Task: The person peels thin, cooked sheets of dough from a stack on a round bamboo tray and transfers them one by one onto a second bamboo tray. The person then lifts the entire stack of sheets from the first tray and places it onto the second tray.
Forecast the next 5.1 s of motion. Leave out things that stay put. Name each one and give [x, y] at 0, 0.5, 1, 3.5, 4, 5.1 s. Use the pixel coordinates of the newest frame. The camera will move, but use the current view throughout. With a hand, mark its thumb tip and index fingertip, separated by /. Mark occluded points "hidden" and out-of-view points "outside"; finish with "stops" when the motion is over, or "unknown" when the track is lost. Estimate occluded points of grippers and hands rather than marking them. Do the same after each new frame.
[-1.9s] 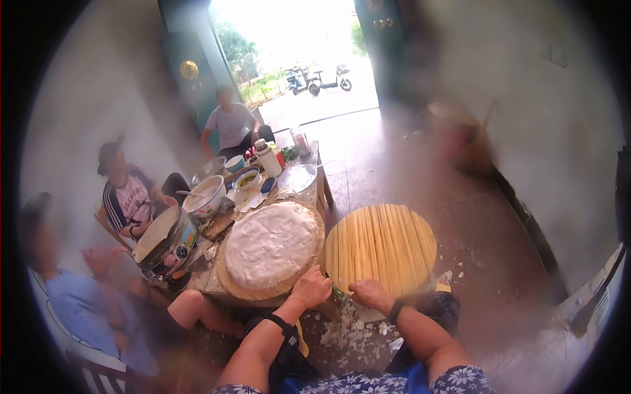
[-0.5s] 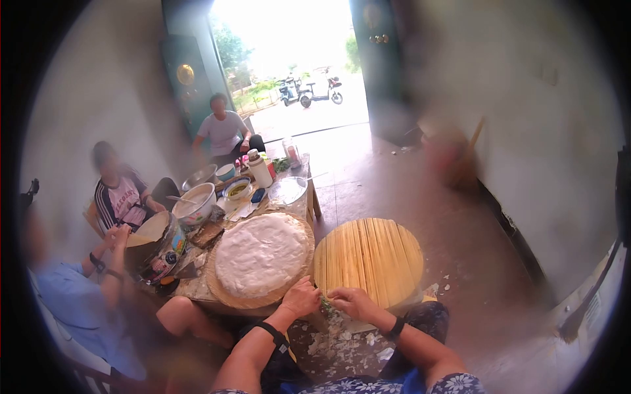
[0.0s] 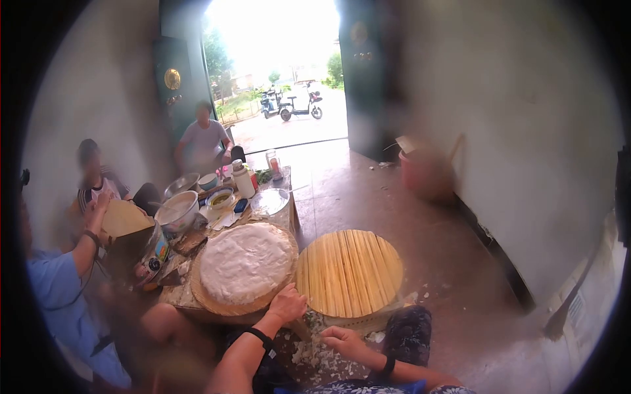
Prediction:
right hand: [325, 340]/[322, 336] [325, 331]/[323, 327] [318, 354]/[317, 350] unknown

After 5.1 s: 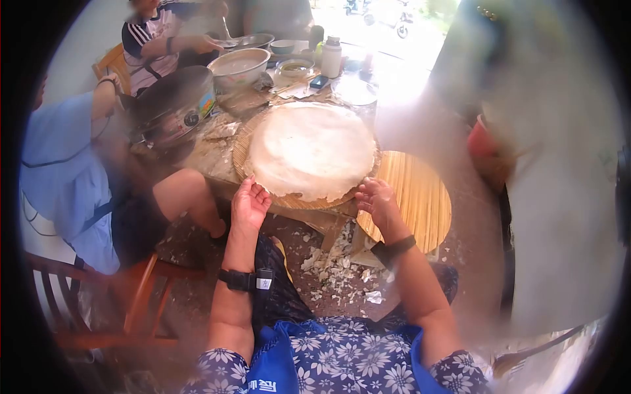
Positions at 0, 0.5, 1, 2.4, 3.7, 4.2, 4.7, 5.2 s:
thin round dough sheet: [312, 150] [316, 145] [316, 147] [432, 141] [407, 201] stops
left hand: [249, 177]/[253, 176] [269, 165]/[274, 165] [260, 170]/[264, 168] [397, 159]/[395, 155] [378, 241]/[385, 234] [263, 166]/[254, 155] [256, 167]/[248, 160] [264, 167]/[257, 158]
right hand: [368, 180]/[366, 181] [376, 164]/[370, 167] [369, 146]/[369, 148] [479, 155]/[474, 147] [422, 192]/[420, 190] [375, 160]/[374, 158] [376, 150]/[376, 149] [362, 139]/[363, 140]

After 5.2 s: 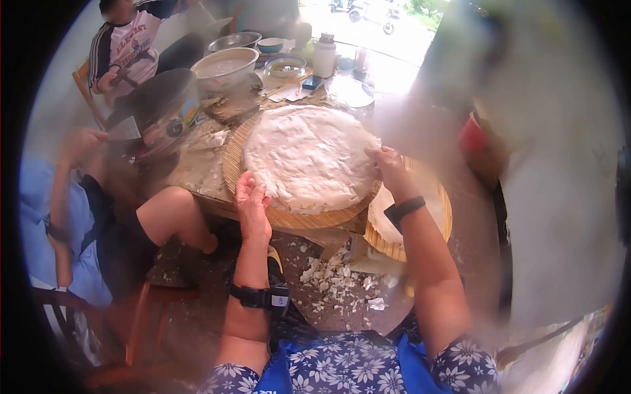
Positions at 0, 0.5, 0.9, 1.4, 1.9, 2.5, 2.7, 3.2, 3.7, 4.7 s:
thin round dough sheet: [311, 158] [351, 148] [457, 171] [455, 178] [404, 206] [410, 207] stops
left hand: [261, 185]/[251, 174] [290, 175]/[288, 162] [400, 167]/[402, 157] [415, 178]/[416, 173] [382, 224]/[382, 221] [384, 217]/[383, 212] [376, 222]/[374, 214] [378, 232]/[374, 222] [401, 254]/[403, 245] [258, 174]/[248, 159]
right hand: [368, 148]/[368, 149] [416, 122]/[411, 119] [506, 146]/[501, 139] [490, 158]/[487, 153] [440, 221]/[438, 218] [445, 223]/[442, 221] [445, 222]/[442, 221] [445, 223]/[442, 223] [449, 222]/[450, 220] [385, 177]/[380, 175]

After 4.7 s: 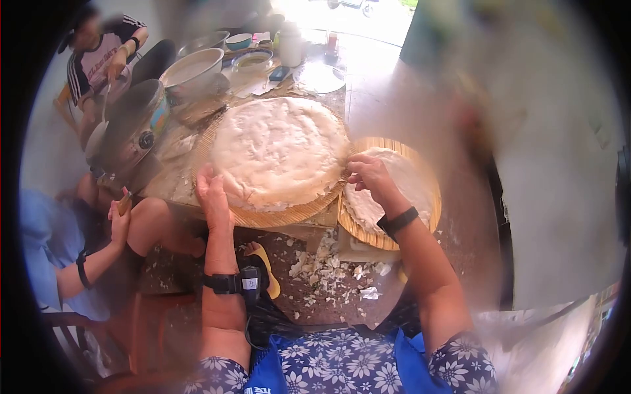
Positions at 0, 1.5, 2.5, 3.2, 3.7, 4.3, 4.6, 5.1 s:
thin round dough sheet: [279, 152] [276, 138] [389, 191] [392, 193] stops
left hand: [219, 176]/[209, 162] [259, 177]/[273, 173] [368, 214]/[367, 212] [366, 216]/[365, 216] [364, 221]/[358, 218] [382, 216]/[383, 213] [304, 188]/[302, 180] [218, 188]/[213, 179]
right hand: [352, 163]/[348, 162] [327, 111]/[325, 100] [428, 210]/[426, 204] [430, 215]/[430, 216] [436, 215]/[437, 212] [414, 197]/[412, 195] [372, 183]/[367, 182] [348, 170]/[343, 167]

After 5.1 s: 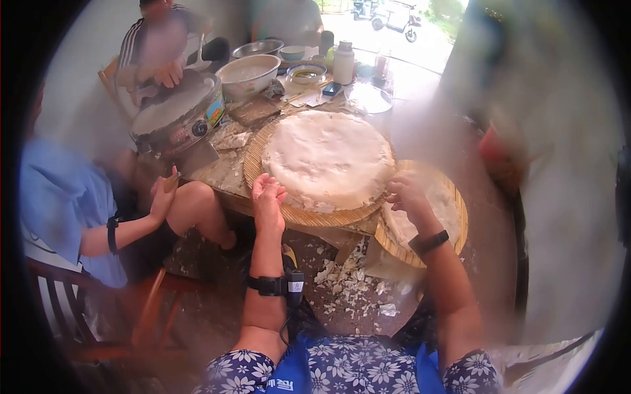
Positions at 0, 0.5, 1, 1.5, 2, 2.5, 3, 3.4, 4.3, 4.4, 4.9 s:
thin round dough sheet: [327, 160] [327, 160] [328, 160] [333, 153] [347, 156] [442, 165] [436, 202] [428, 207] stops
left hand: [274, 182]/[269, 174] [270, 183]/[264, 176] [267, 181]/[260, 173] [283, 170]/[282, 166] [315, 182]/[307, 167] [419, 192]/[415, 178] [414, 218]/[410, 208] [401, 223]/[398, 218] [397, 229]/[393, 224] [397, 229]/[392, 224] [396, 230]/[385, 221]
right hand: [394, 184]/[389, 181] [390, 182]/[387, 181] [394, 181]/[392, 181] [397, 181]/[394, 187] [408, 161]/[402, 160] [490, 190]/[486, 185] [470, 222]/[468, 217] [460, 231]/[458, 229] [457, 238]/[459, 238] stops

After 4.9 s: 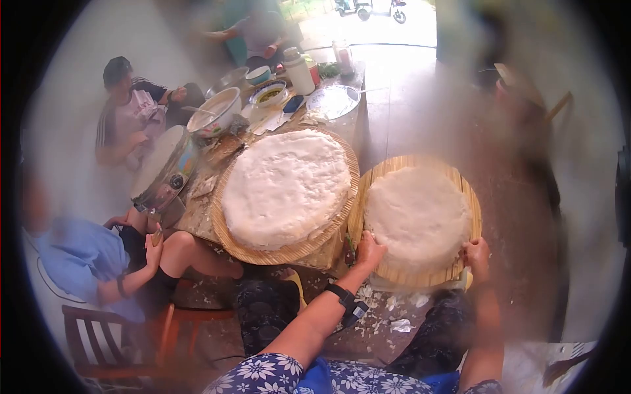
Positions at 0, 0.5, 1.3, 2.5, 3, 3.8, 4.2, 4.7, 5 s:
thin round dough sheet: [286, 188] [286, 188] [286, 188] [287, 183] [284, 184] [288, 182] [309, 183] [356, 175] [425, 194]
left hand: [384, 246]/[369, 237] [389, 258]/[386, 246] [219, 221]/[214, 213] [216, 218]/[219, 216] [225, 221]/[227, 218] [242, 233]/[244, 231] [260, 234]/[267, 230] [317, 215]/[318, 206] [399, 225]/[399, 221]
right hand: [466, 245]/[470, 245] [449, 223]/[450, 223] [347, 221]/[346, 220] [326, 219]/[325, 220] [327, 215]/[325, 223] [327, 200]/[324, 201] [351, 191]/[353, 180] [430, 172]/[433, 164] [490, 203]/[490, 195]

